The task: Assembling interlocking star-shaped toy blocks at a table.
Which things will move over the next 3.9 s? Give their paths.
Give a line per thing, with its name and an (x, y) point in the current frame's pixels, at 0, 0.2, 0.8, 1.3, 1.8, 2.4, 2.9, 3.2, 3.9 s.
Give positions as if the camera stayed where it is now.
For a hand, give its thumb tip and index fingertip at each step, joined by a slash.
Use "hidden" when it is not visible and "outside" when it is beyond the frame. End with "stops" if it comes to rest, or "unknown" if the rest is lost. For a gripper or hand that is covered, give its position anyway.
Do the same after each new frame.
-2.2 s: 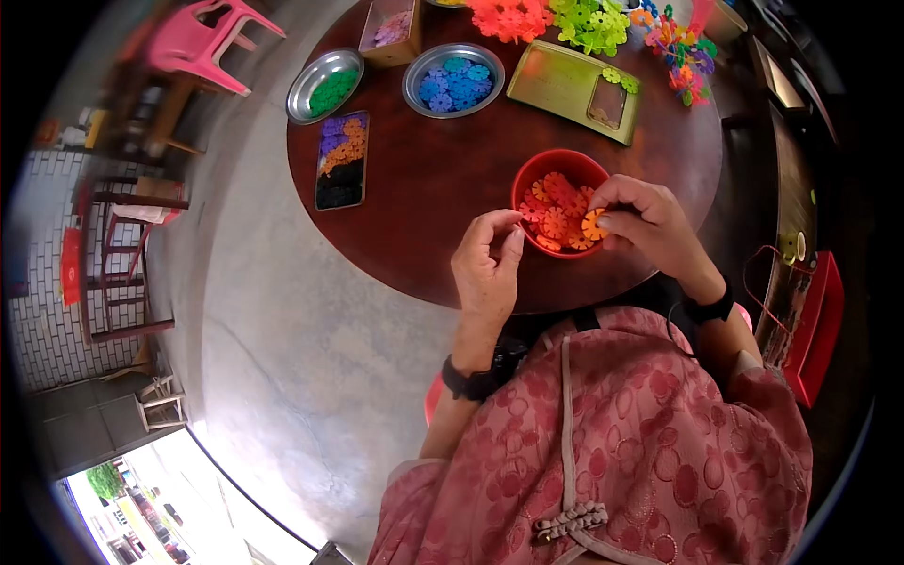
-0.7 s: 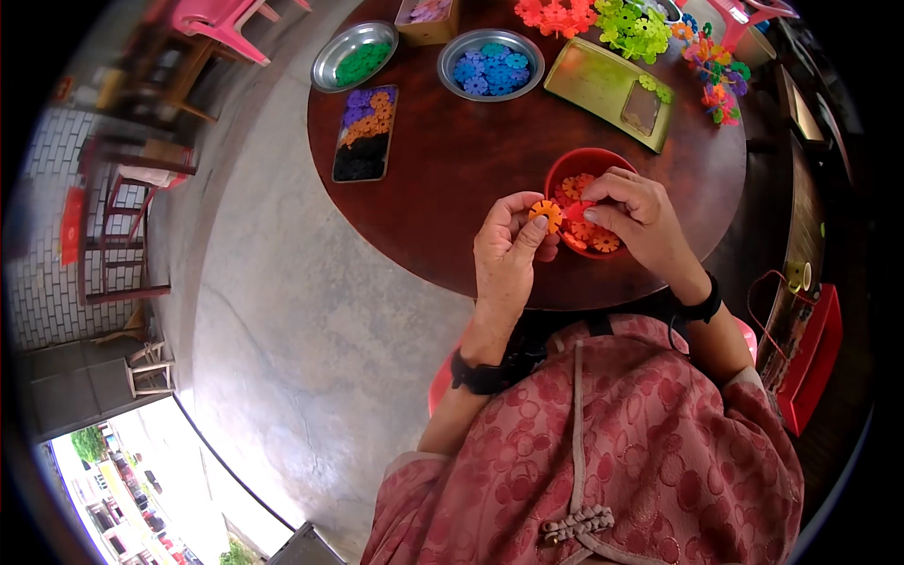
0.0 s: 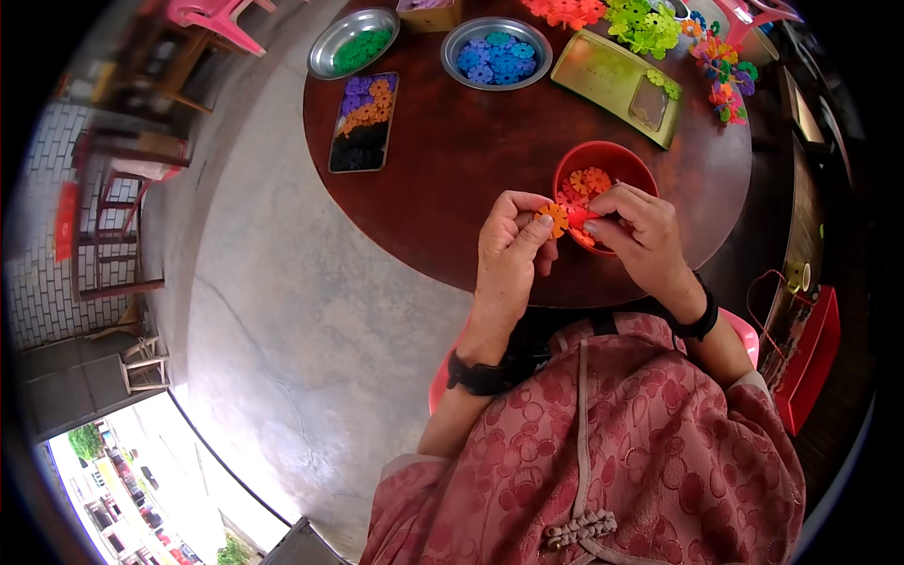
orange flower-shaped toy block: (552, 219) (551, 222) (556, 233) (563, 234) (562, 247) (575, 244) (582, 237) (581, 238) (530, 208)
red flower-shaped toy block: (576, 216) (577, 221) (579, 234) (583, 233) (580, 236) hidden hidden hidden (554, 199)
left hand: (544, 210)/(545, 202) (545, 210)/(542, 203) (553, 221)/(549, 217) (556, 210)/(556, 214) (557, 216)/(561, 243) (567, 218)/(566, 250) (573, 212)/(574, 240) (569, 214)/(572, 241) (518, 191)/(528, 208)
right hand: (592, 218)/(597, 209) (588, 226)/(594, 217) (587, 237)/(597, 232) (593, 234)/(602, 227) (591, 243)/(598, 233) (601, 244)/(611, 239) (602, 234)/(610, 230) (599, 234)/(608, 229) (641, 175)/(642, 165)

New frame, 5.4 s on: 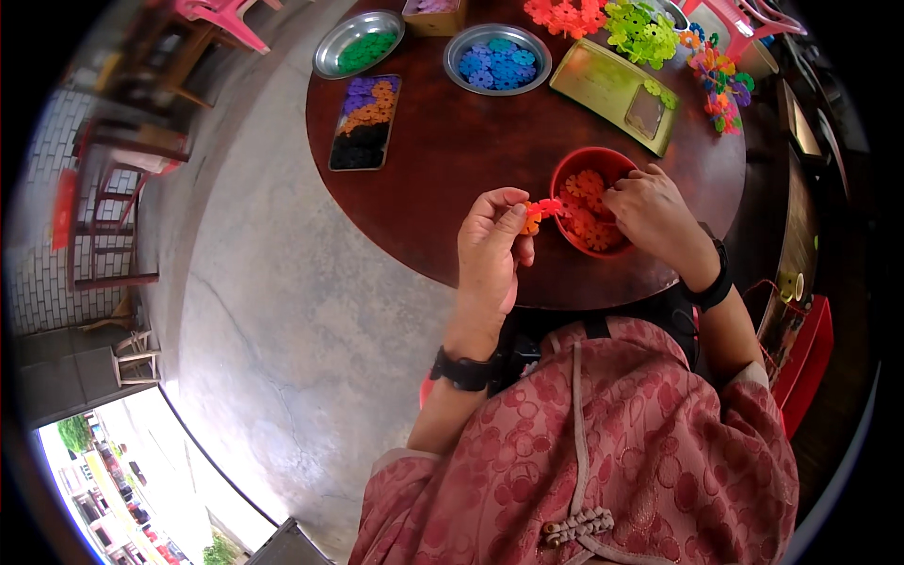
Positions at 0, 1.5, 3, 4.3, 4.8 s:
orange flower-shaped toy block: (530, 219) (556, 228) (535, 241) (556, 226) (563, 237)
red flower-shaped toy block: (548, 208) hidden (521, 209) (542, 202) (548, 212)
red flower-shaped toy block: hidden (572, 221) (542, 212) (560, 201) (565, 213)
left hand: (518, 198)/(522, 193) (550, 210)/(540, 207) (535, 204)/(530, 190) (550, 213)/(540, 191) (560, 221)/(549, 196)
right hand: (624, 211)/(621, 208) (582, 224)/(587, 215) (612, 206)/(610, 206) (590, 219)/(594, 207) (593, 228)/(598, 222)

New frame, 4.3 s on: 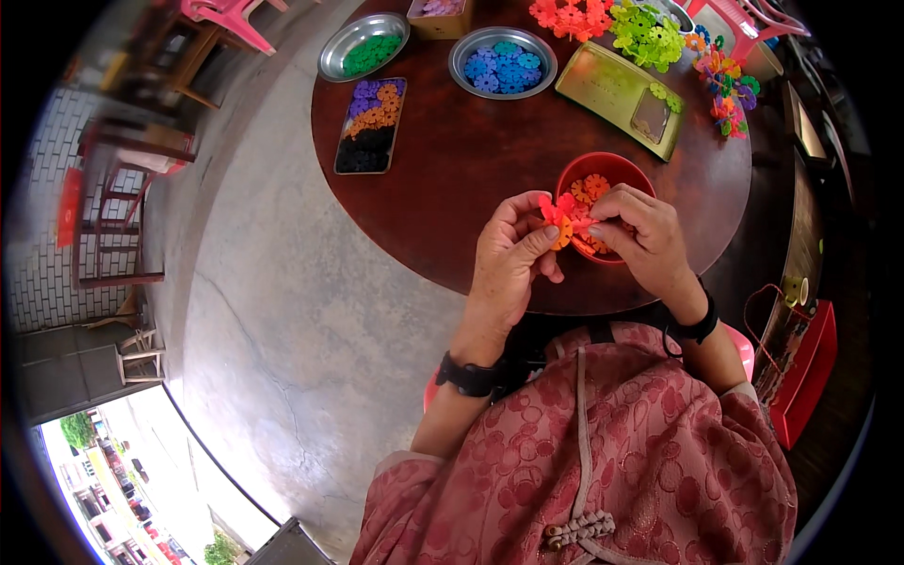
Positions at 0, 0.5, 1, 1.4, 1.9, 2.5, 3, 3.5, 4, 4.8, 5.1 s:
orange flower-shaped toy block: (561, 232) (568, 243) (577, 255) (571, 248) (757, 158) (746, 165) (747, 148) (743, 121) (771, 120) (625, 192) (603, 215)
red flower-shaped toy block: (547, 208) (552, 217) (566, 229) (559, 221) hidden hidden hidden hidden hidden (618, 169) (586, 185)
red flower-shaped toy block: (565, 206) (569, 219) hidden hidden hidden hidden hidden hidden hidden (637, 173) (607, 186)
red flower-shaped toy block: (583, 223) (585, 236) (591, 250) hidden hidden hidden hidden hidden hidden hidden (625, 200)
round dark wooden table: (531, 140) (531, 140) (531, 140) (531, 140) (531, 140) (540, 124) (541, 122) (540, 128) stops
left hand: (554, 218)/(544, 196) (565, 227)/(553, 202) (575, 236)/(566, 213) (565, 227)/(558, 208) (327, 190)/(305, 201) (344, 195)/(344, 205) (346, 220)/(355, 227) (352, 240)/(364, 241) (362, 244)/(353, 256) (617, 173)/(605, 154) (595, 190)/(590, 162)
right hand: (595, 225)/(599, 213) (598, 234)/(603, 228) (601, 244)/(609, 238) (588, 237)/(595, 230) (765, 161)/(761, 160) (749, 167)/(744, 167) (751, 148)/(746, 148) (748, 123)/(743, 125) (778, 127)/(773, 125) (655, 183)/(658, 175) (665, 176)/(664, 161)

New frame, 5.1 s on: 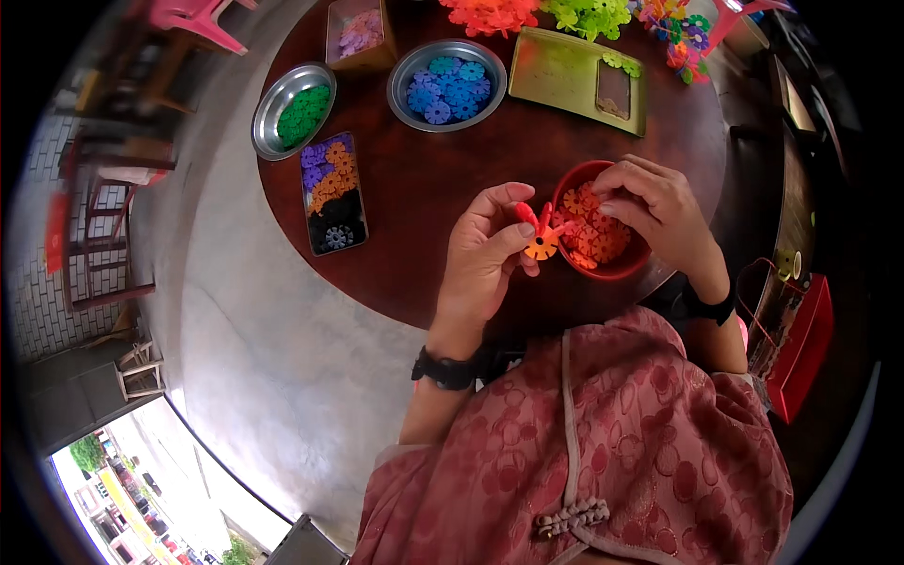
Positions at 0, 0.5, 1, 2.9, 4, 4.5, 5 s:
orange flower-shaped toy block: (541, 244) (510, 207) (501, 205) (541, 216) (543, 221) stops
red flower-shaped toy block: (524, 216) (481, 202) (472, 200) (512, 208) (521, 206) (519, 208) (530, 204)
red flower-shaped toy block: (545, 216) (493, 188) (482, 187) (524, 196) (537, 199) (534, 198) (550, 197)
red flower-shaped toy block: (564, 229) (512, 182) (500, 179) (543, 191) (555, 203) (553, 200) (568, 205)
red flower-shaped toy block: hidden hidden hidden (597, 209) (569, 219) (567, 219) (575, 221)
left hand: (532, 222)/(530, 190) (500, 208)/(482, 182) (491, 204)/(465, 173) (528, 211)/(520, 194) (534, 216)/(530, 183) (538, 219)/(532, 186) (562, 226)/(540, 179)
right hand: (607, 202)/(607, 187) (623, 221)/(615, 200) (628, 188)/(620, 170) (608, 201)/(608, 196) (582, 222)/(585, 211) stops

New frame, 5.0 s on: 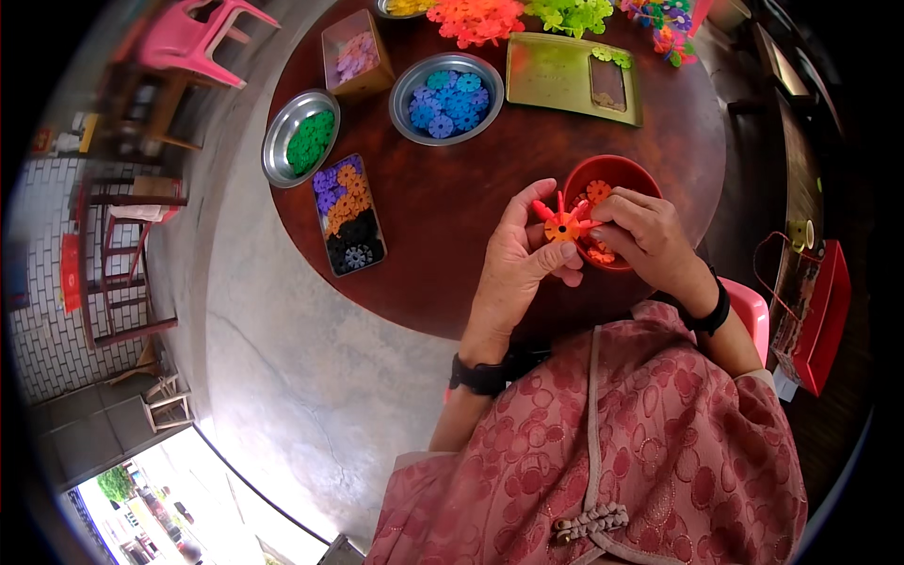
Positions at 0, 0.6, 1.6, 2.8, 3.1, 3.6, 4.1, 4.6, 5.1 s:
orange flower-shaped toy block: (562, 229) (566, 254) (557, 274) (520, 217) (525, 223) (523, 232) (523, 232) (530, 236) (539, 238)
red flower-shaped toy block: (542, 212) (545, 241) hidden hidden hidden hidden hidden hidden hidden
red flower-shaped toy block: (561, 203) (559, 233) hidden hidden hidden hidden hidden hidden hidden
red flower-shaped toy block: (579, 209) (578, 233) hidden hidden hidden hidden hidden hidden hidden
red flower-shaped toy block: (588, 225) (588, 247) (580, 272) (522, 192) (528, 196) (528, 206) (527, 206) (535, 211) (545, 211)
red flower-shaped toy block: hidden hidden hidden hidden hidden hidden hidden (591, 195) (575, 223)
left hand: (576, 231)/(550, 186) (589, 261)/(560, 213) (551, 222)/(563, 232) (481, 198)/(496, 198) (489, 196)/(503, 187) (482, 198)/(506, 189) (489, 199)/(513, 186) (503, 201)/(521, 190) (516, 201)/(532, 196)
right hand: (598, 227)/(600, 217) (600, 247)/(603, 236) (590, 278)/(596, 266) (612, 224)/(606, 207) (617, 225)/(609, 208) (612, 223)/(612, 207) (596, 210)/(596, 198) (604, 186)/(606, 181) (592, 215)/(590, 216)

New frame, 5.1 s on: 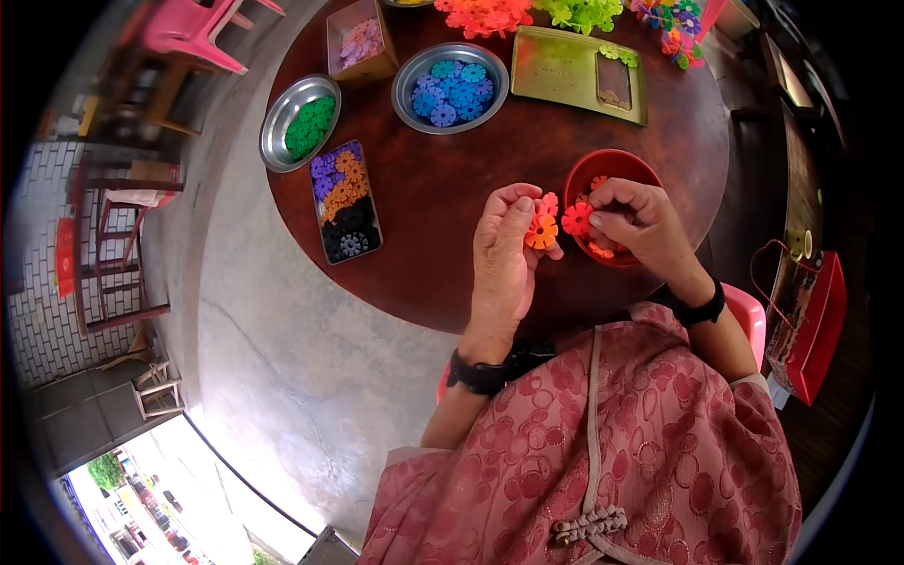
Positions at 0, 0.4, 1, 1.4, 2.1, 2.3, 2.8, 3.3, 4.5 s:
orange flower-shaped toy block: (541, 232) (544, 233) (549, 246) (554, 251) (527, 229) (533, 231) (535, 231) (537, 230) (545, 236)
red flower-shaped toy block: (548, 205) (548, 207) (557, 219) (562, 223) (518, 198) (523, 198) (525, 199) hidden hidden
red flower-shaped toy block: (578, 219) (571, 222) (569, 238) (571, 242) (540, 206) (544, 207) (546, 208) (549, 206) (556, 212)
left hand: (519, 193)/(535, 189) (525, 195)/(534, 188) (534, 202)/(541, 200) (538, 204)/(546, 201) (521, 199)/(514, 183) (517, 197)/(510, 182) (521, 198)/(516, 182) (523, 198)/(518, 182) (528, 200)/(536, 184)
right hand: (596, 211)/(593, 213) (585, 224)/(588, 216) (575, 238)/(585, 229) (574, 243)/(583, 232) (603, 209)/(600, 195) (609, 226)/(595, 202) (609, 228)/(594, 199) (612, 216)/(602, 198) (608, 215)/(615, 199)

